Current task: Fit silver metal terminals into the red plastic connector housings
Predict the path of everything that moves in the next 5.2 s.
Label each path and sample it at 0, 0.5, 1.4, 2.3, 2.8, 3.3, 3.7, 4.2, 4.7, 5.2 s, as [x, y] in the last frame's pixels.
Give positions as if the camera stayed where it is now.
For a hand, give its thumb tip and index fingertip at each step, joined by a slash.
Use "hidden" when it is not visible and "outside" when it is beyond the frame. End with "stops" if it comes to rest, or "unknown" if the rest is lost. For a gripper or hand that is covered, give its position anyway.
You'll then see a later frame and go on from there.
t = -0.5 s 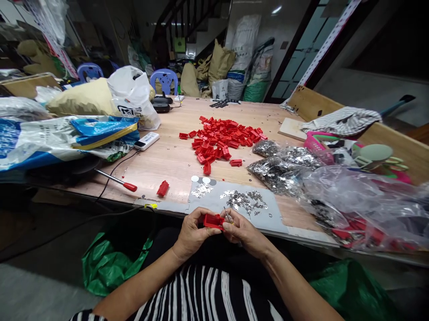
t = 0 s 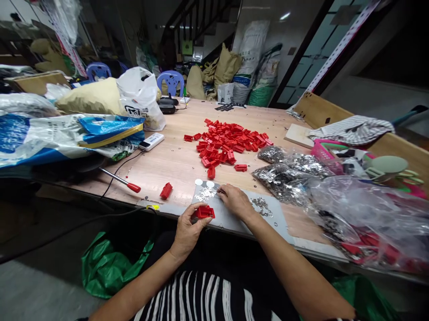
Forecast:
red plastic connector housing: [205, 212] [201, 207] [207, 212] [210, 213] [201, 209] [202, 209] [201, 209] [205, 210] [205, 213] [180, 192]
small yellow-handled screwdriver: hidden hidden [222, 217] [224, 218] [217, 217] [211, 215] [212, 212] hidden hidden hidden
left hand: [211, 217]/[207, 205] [204, 211]/[200, 195] [209, 216]/[209, 199] [213, 217]/[213, 200] [205, 215]/[208, 201] [206, 216]/[211, 203] [206, 216]/[209, 204] [202, 204]/[202, 204] [202, 205]/[203, 206] [186, 195]/[179, 185]
right hand: [219, 194]/[218, 194] [215, 196]/[215, 197] [217, 220]/[213, 220] [216, 223]/[215, 219] [216, 218]/[210, 214] [214, 216]/[208, 217] [213, 215]/[207, 212] [215, 216]/[208, 200] [215, 207]/[206, 206] [214, 183]/[210, 174]

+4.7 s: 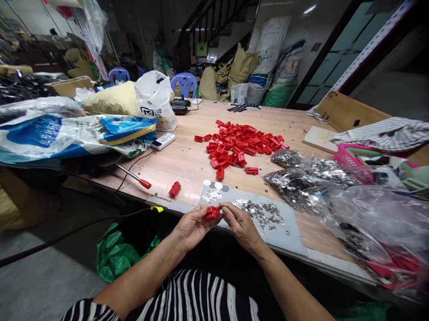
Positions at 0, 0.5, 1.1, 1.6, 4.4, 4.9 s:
red plastic connector housing: [212, 213] [188, 191] stops
red plastic connector housing: [220, 174] [220, 174] [212, 216] [216, 220] hidden hidden
small yellow-handled screwdriver: hidden hidden [226, 222] [288, 234] [282, 229] [283, 233]
left hand: [209, 205]/[210, 207] [193, 194]/[188, 185] [212, 210]/[214, 204] [220, 224]/[215, 209] unknown
right hand: [222, 208]/[213, 207] [222, 185]/[219, 175] [221, 224]/[214, 222] [282, 230]/[279, 228] [276, 229]/[276, 228] [276, 229]/[275, 229]

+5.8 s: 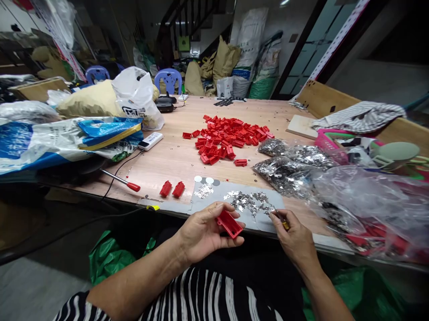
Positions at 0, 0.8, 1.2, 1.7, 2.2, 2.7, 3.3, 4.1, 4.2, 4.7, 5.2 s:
red plastic connector housing: [229, 223] [223, 222] [223, 220] [223, 229] [223, 228] [224, 229] [224, 232] [224, 232] [224, 235] [224, 225] [222, 233]
small yellow-handled screwdriver: [282, 219] [255, 224] [249, 223] [242, 224] [241, 224] [240, 224] [242, 227] [242, 221] [240, 223] [245, 221] [240, 226]
left hand: [222, 205]/[231, 208] [232, 234]/[226, 212] [225, 216]/[228, 208] [222, 217]/[229, 224] [222, 218]/[228, 224] [223, 219]/[227, 226] [224, 220]/[229, 225] [225, 222]/[226, 221] [226, 223]/[227, 222] [229, 234]/[230, 216] [226, 240]/[229, 227]
right hand: [272, 214]/[272, 214] [245, 223]/[244, 223] [240, 223]/[238, 221] [236, 223]/[231, 223] [237, 224]/[232, 224] [238, 225]/[232, 226] [235, 226]/[231, 228] [231, 224]/[235, 226] [230, 225]/[236, 227] [233, 221]/[238, 223] [230, 231]/[230, 223]

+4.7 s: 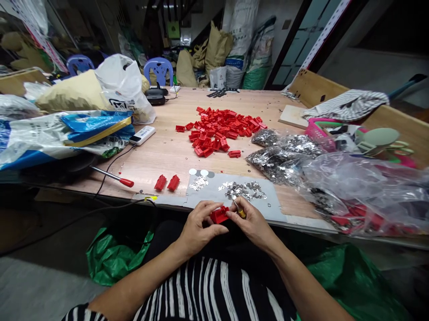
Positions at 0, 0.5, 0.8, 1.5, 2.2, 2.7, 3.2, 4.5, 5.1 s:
red plastic connector housing: [219, 214] [217, 222] [216, 221] [197, 204] [197, 204] [197, 205] [200, 206] [201, 207] [205, 212]
small yellow-handled screwdriver: [239, 210] [234, 214] [231, 211] hidden hidden hidden hidden [227, 186] [241, 215]
left hand: [224, 222]/[225, 205] [221, 228]/[224, 216] [216, 231]/[220, 218] [201, 207]/[192, 198] [201, 207]/[193, 199] [202, 208]/[194, 200] [204, 209]/[196, 201] [205, 210]/[197, 202] [209, 216]/[200, 205]
right hand: [227, 210]/[233, 212] [225, 219]/[224, 212] [223, 218]/[220, 213] [207, 182]/[207, 181] [196, 186]/[192, 184] [206, 184]/[204, 184] [197, 182]/[194, 178] [222, 186]/[219, 186] [234, 213]/[233, 215]

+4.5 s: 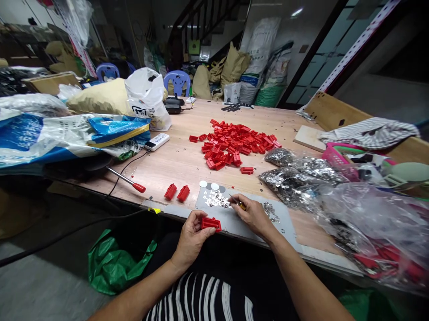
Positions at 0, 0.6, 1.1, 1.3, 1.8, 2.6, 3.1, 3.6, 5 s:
red plastic connector housing: [211, 224] [216, 232] [226, 242] [230, 237] [222, 220] [223, 224] [229, 230] [225, 225] [213, 216]
small yellow-handled screwdriver: [239, 204] [253, 239] [253, 250] [257, 245] [250, 223] [245, 222] [243, 222] [246, 220] [226, 225]
left hand: [215, 228]/[207, 218] [219, 236]/[210, 222] [228, 244]/[219, 231] [233, 241]/[223, 227] [224, 225]/[216, 212] [224, 230]/[220, 211] [228, 235]/[232, 219] [227, 232]/[224, 220] [215, 224]/[221, 208]
right hand: [233, 204]/[230, 203] [246, 236]/[244, 238] [246, 249]/[242, 248] [249, 245]/[248, 249] [239, 219]/[237, 222] [234, 218]/[234, 219] [233, 222]/[232, 219] [239, 217]/[232, 215] [227, 225]/[221, 225]

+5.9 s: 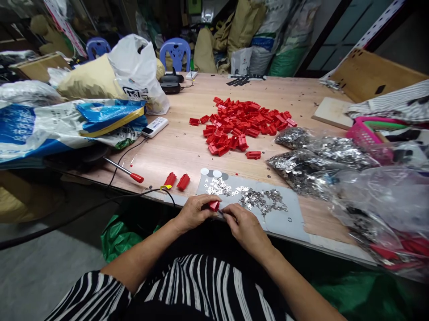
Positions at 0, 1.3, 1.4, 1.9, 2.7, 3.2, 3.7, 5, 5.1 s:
red plastic connector housing: [214, 205] [215, 219] [213, 212] [177, 177] stops
red plastic connector housing: [253, 154] [253, 154] [253, 154] [253, 154] [225, 189] [208, 218] [216, 211] [218, 217] [217, 218]
small yellow-handled screwdriver: [224, 213] hidden hidden hidden hidden hidden hidden [237, 220] [236, 220]
left hand: [217, 213]/[221, 201] [211, 208]/[212, 212] [208, 204]/[207, 210] [178, 181]/[181, 174] [214, 200]/[212, 183] [219, 206]/[214, 208] [218, 211]/[217, 198] [226, 226]/[222, 209] [225, 226]/[221, 209]
right hand: [227, 214]/[220, 214] [226, 208]/[218, 212] [226, 203]/[218, 205] [249, 171]/[246, 168] [227, 189]/[224, 187] [249, 190]/[246, 190] [243, 195]/[241, 193] [230, 218]/[226, 222] [230, 218]/[226, 220]

